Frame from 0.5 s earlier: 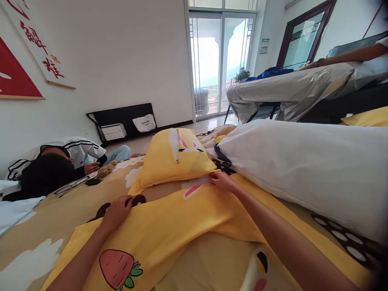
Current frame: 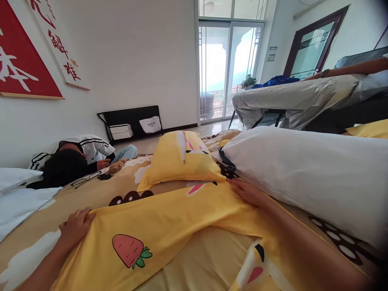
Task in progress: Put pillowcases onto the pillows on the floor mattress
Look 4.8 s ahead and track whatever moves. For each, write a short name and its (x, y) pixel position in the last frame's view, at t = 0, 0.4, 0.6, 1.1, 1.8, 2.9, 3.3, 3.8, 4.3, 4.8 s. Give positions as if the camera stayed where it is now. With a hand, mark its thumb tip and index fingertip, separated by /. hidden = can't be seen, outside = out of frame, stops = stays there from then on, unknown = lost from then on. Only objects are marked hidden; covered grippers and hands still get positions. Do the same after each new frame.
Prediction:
yellow pillowcase with carrot and rabbit print: (191, 241) (193, 239) (193, 243) (195, 257) (192, 280) (195, 277) (194, 286) outside outside (190, 255)
right hand: (234, 187)/(229, 182) (239, 182)/(242, 178) (239, 181)/(242, 180) (231, 237)/(225, 237) (217, 237)/(203, 225) outside/(228, 288) (317, 286)/(289, 259) unknown

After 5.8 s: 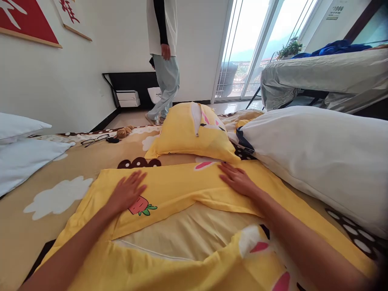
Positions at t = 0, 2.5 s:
yellow pillowcase with carrot and rabbit print: (188, 226) (194, 288)
left hand: (146, 187)/(146, 175) outside
right hand: (221, 177)/(219, 167) outside/(190, 252)

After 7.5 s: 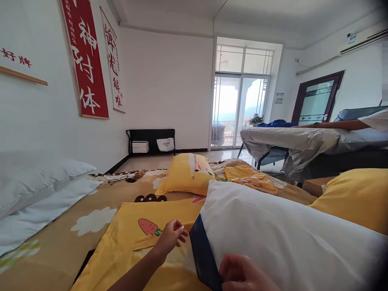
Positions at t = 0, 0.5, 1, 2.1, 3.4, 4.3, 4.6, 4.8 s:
white pillow with navy trim: (285, 241) (285, 240) (285, 241) (311, 255) (225, 224) (256, 238) (249, 229) (242, 225)
yellow pillowcase with carrot and rabbit print: (149, 247) (149, 247) (149, 247) (149, 247) (149, 247) (139, 266) (146, 266) (140, 258)
left hand: (190, 224)/(181, 228) (214, 259)/(209, 233) (198, 265)/(195, 270) (219, 216)/(221, 224) outside/(174, 262) (157, 246)/(159, 250) (159, 253)/(169, 245) (157, 251)/(168, 243)
right hand: (224, 287)/(222, 278) (232, 183)/(237, 178) (236, 193)/(230, 188) (229, 238)/(222, 229) (181, 221)/(173, 224) (185, 228)/(177, 221) (191, 212)/(184, 209) (188, 213)/(181, 211)

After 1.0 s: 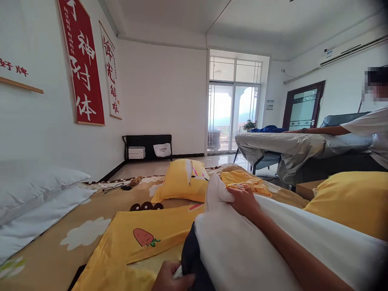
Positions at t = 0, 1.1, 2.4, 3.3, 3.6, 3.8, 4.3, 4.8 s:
white pillow with navy trim: (279, 247) (304, 260) (221, 231) (251, 245) (244, 235) (238, 232) (238, 234) (253, 244)
yellow pillowcase with carrot and rabbit print: (145, 249) (145, 249) (145, 249) (134, 281) (141, 281) (135, 271) (124, 274) (130, 275)
left hand: (194, 276)/(191, 282) (215, 224)/(217, 232) outside/(171, 275) (153, 258)/(156, 262) (155, 265)/(165, 257) (153, 264)/(164, 254) (154, 237)/(162, 236) (148, 225)/(154, 221)
right hand: (232, 199)/(225, 194) (225, 246)/(218, 237) (178, 230)/(170, 233) (182, 237)/(173, 230) (187, 220)/(180, 218) (185, 221)/(178, 219) (168, 263)/(167, 262) (157, 249)/(156, 244)

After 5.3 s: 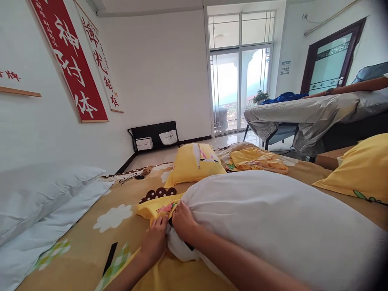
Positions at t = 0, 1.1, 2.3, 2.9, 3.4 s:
white pillow with navy trim: (276, 222) (273, 215) (267, 210) (269, 204) (282, 215)
yellow pillowcase with carrot and rabbit print: (167, 259) (181, 266) (158, 246) (159, 251) (162, 249)
left hand: (162, 228)/(170, 219) (179, 247)/(175, 250) (176, 219)/(175, 221) (186, 194)/(187, 193) (188, 192)/(190, 193)
right hand: (175, 229)/(172, 218) (190, 236)/(182, 230) (200, 222)/(193, 213) (190, 231)/(184, 230) (190, 198)/(187, 195)

